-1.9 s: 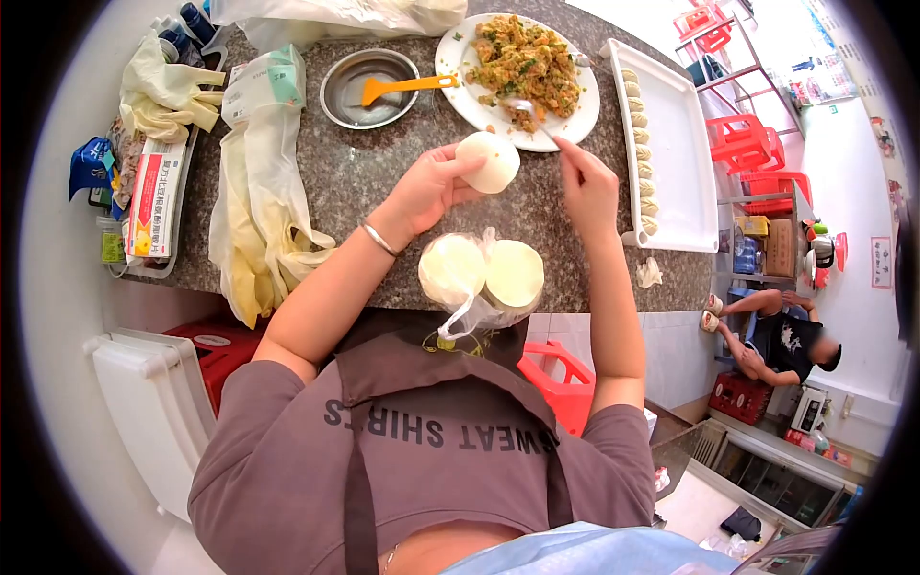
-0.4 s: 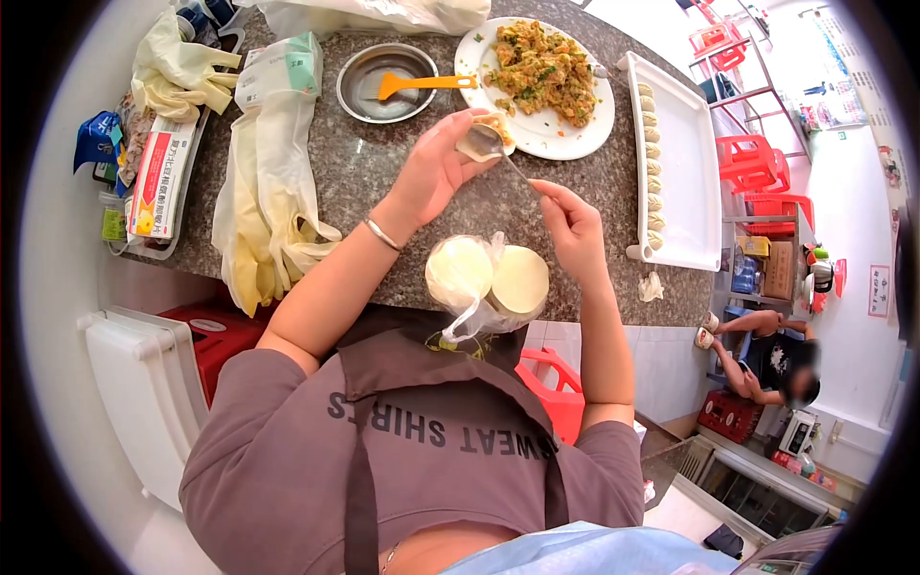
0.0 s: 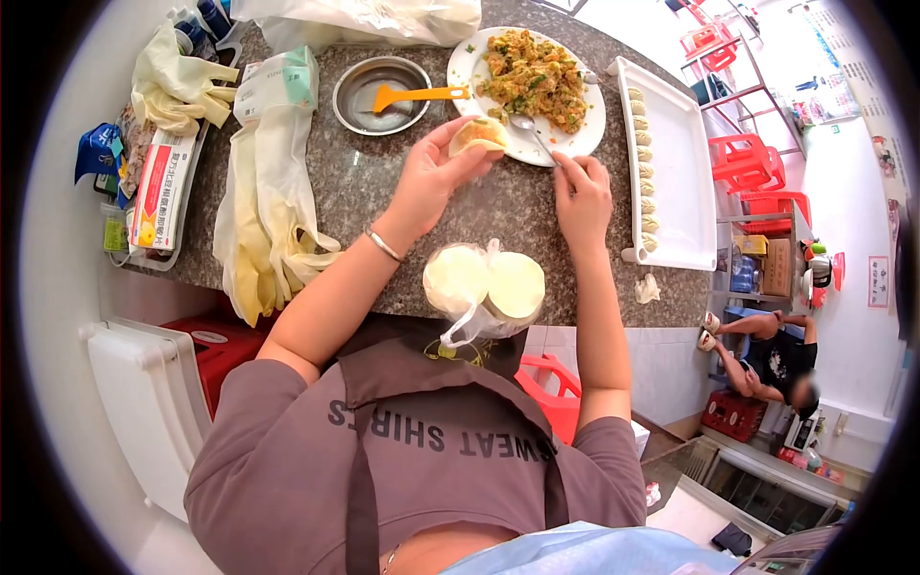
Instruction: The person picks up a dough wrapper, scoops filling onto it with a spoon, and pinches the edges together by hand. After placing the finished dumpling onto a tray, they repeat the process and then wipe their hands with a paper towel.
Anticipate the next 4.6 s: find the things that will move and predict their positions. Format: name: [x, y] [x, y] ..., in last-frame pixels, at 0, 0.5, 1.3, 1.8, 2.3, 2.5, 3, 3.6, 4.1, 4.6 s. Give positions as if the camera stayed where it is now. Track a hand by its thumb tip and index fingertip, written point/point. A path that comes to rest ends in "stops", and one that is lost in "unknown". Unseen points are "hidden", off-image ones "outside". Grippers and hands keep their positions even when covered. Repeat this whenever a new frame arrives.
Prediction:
dough wrapper / dumpling: [479, 138] [500, 148] [499, 151] [501, 156] [496, 156] [504, 160] [501, 159] [503, 166] stops
left hand: [480, 147]/[478, 118] [492, 164]/[494, 135] [491, 163]/[502, 147] [491, 161]/[493, 149] [488, 161]/[485, 146] [491, 163]/[492, 151] [493, 163]/[491, 153] [491, 166]/[486, 153] [494, 167]/[496, 155] [496, 168]/[496, 156]
right hand: [562, 167]/[561, 153] [518, 157]/[515, 148] [513, 151]/[512, 148] [520, 153]/[521, 148] [512, 161]/[513, 156] [523, 156]/[525, 153] [515, 162]/[516, 153] [513, 164]/[515, 160] [515, 161]/[517, 159] [519, 156]/[520, 155]

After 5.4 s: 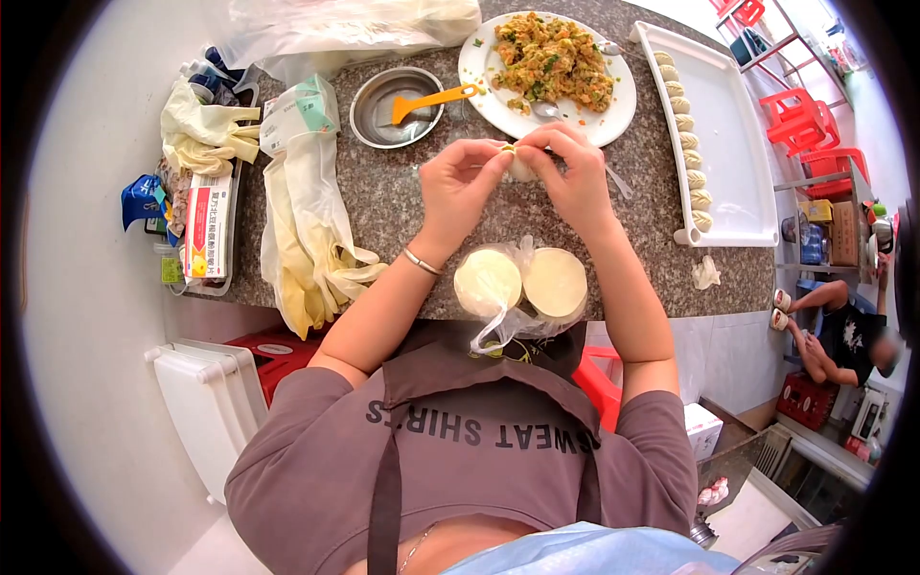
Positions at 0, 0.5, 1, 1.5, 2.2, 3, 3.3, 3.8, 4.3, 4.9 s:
dough wrapper / dumpling: [519, 162] [525, 164] [520, 162] [522, 169] [511, 166] [519, 171] [517, 167] [675, 29] [658, 41] hidden
left hand: [504, 159]/[502, 150] [510, 163]/[512, 151] [506, 157]/[506, 146] [508, 163]/[511, 151] [498, 155]/[505, 148] [497, 154]/[530, 158] [492, 146]/[525, 145] [492, 143]/[528, 145] [496, 147]/[527, 150] [499, 157]/[530, 159]
right hand: [524, 152]/[529, 149] [531, 151]/[535, 149] [523, 153]/[524, 148] [522, 154]/[527, 151] [515, 152]/[521, 147] [536, 148]/[529, 139] [524, 167]/[523, 134] [671, 31]/[677, 21] [663, 40]/[653, 36] [587, 261]/[580, 241]

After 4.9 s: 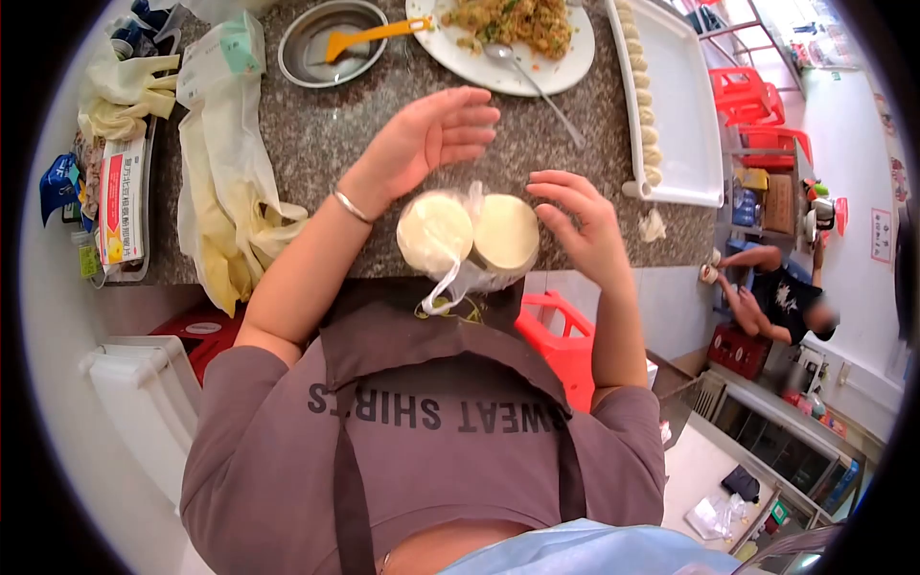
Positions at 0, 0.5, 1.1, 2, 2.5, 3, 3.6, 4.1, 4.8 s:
dough wrapper / dumpling: [506, 230] [502, 233] [498, 151] [460, 104] [465, 114] [456, 90] [446, 84] [447, 86] [453, 80]
long metal spoon: [535, 89] [535, 89] [535, 89] [540, 54] [536, 62] [505, 79] [493, 80] [495, 91] [534, 61]
left hand: [451, 95]/[484, 100] [482, 120]/[506, 133] [489, 155]/[507, 151] [444, 95]/[465, 86] [447, 99]/[469, 99] [426, 75]/[461, 68] [413, 67]/[447, 65] [413, 65]/[449, 66] [466, 108]/[465, 59]
right hand: [544, 211]/[536, 189] [531, 220]/[537, 218] [552, 117]/[570, 87] [569, 95]/[563, 81] [565, 98]/[556, 85] [538, 121]/[528, 107] [528, 120]/[517, 105] [522, 137]/[513, 121] [561, 95]/[562, 80]

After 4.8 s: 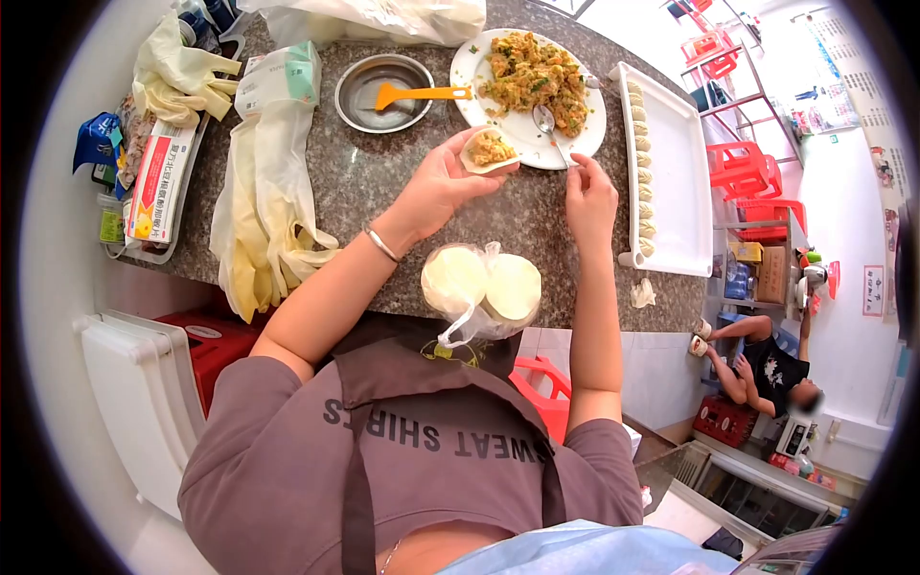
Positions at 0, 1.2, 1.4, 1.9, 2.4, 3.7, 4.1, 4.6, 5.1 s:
dough wrapper / dumpling: [489, 149] [497, 145] [495, 147] [500, 156] [507, 162] [508, 163] [499, 160] [504, 167] [510, 174]
left hand: [497, 175]/[500, 132] [488, 158]/[493, 143] [486, 157]/[492, 144] [489, 164]/[492, 152] [494, 172]/[498, 159] [496, 172]/[499, 159] [490, 162]/[491, 147] [492, 169]/[495, 160] [500, 170]/[504, 159]
right hand: [573, 171]/[575, 157] [513, 149]/[512, 144] [511, 156]/[514, 147] [516, 156]/[519, 152] [516, 160]/[518, 157] stops

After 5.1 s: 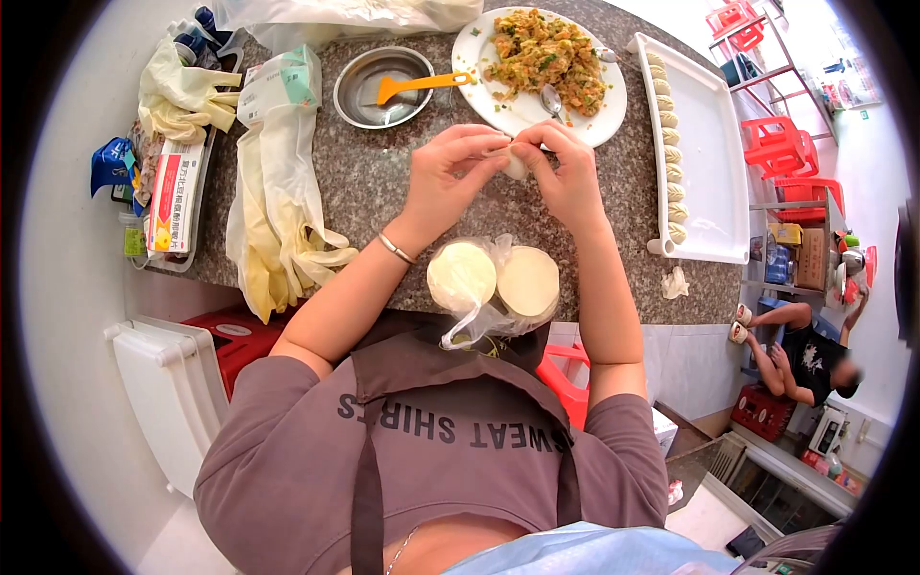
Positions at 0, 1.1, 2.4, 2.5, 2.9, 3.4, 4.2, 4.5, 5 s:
dough wrapper / dumpling: [515, 161] [513, 158] [500, 157] [495, 157] [489, 159] [504, 158] [551, 115] [710, 124] [697, 236]
left hand: [502, 158]/[505, 146] [494, 154]/[497, 146] [491, 150]/[494, 139] [486, 147]/[491, 140] [485, 144]/[489, 140] [485, 147]/[506, 144] [484, 141]/[500, 129] [486, 139]/[496, 133] [497, 145]/[507, 139]
right hand: [519, 148]/[522, 145] [523, 139]/[526, 138] [509, 144]/[512, 140] [510, 142]/[512, 139] [500, 143]/[505, 143] [525, 133]/[517, 131] [538, 140]/[541, 115] [700, 131]/[708, 110] [711, 252]/[701, 225]

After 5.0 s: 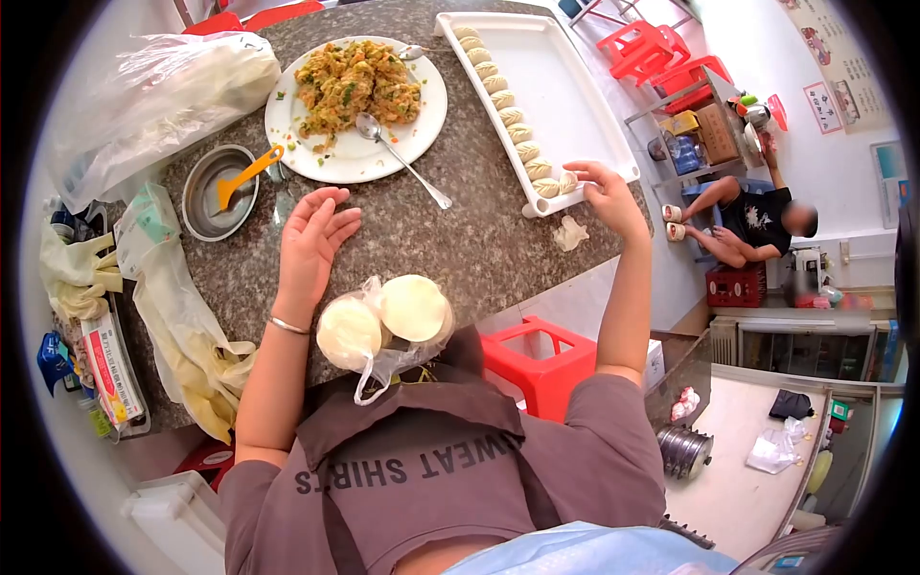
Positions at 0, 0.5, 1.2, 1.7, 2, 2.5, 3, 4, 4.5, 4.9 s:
dough wrapper / dumpling: [413, 306] [412, 308] [407, 313] [354, 230] [307, 229] [334, 221] [353, 206] [336, 205] [309, 190] [313, 185]
long metal spoon: [401, 160] [401, 160] [401, 160] [401, 160] [395, 134] [415, 142] [410, 129] [384, 156] [349, 196] [378, 142]
left hand: [326, 203]/[335, 190] [350, 224]/[367, 216] [395, 322]/[391, 307] [333, 234]/[347, 210] [292, 236]/[301, 215] [318, 224]/[331, 207] [322, 198]/[344, 188] [299, 197]/[327, 184] [280, 190]/[302, 166] [310, 201]/[308, 171]
right hand: [589, 189]/[567, 169] [426, 297]/[420, 279] [430, 284]/[420, 277] [413, 194]/[424, 158] [436, 164]/[427, 153] [453, 165]/[445, 150] [444, 155]/[434, 139] [427, 189]/[416, 173] [399, 216]/[382, 201] [394, 162]/[390, 146]

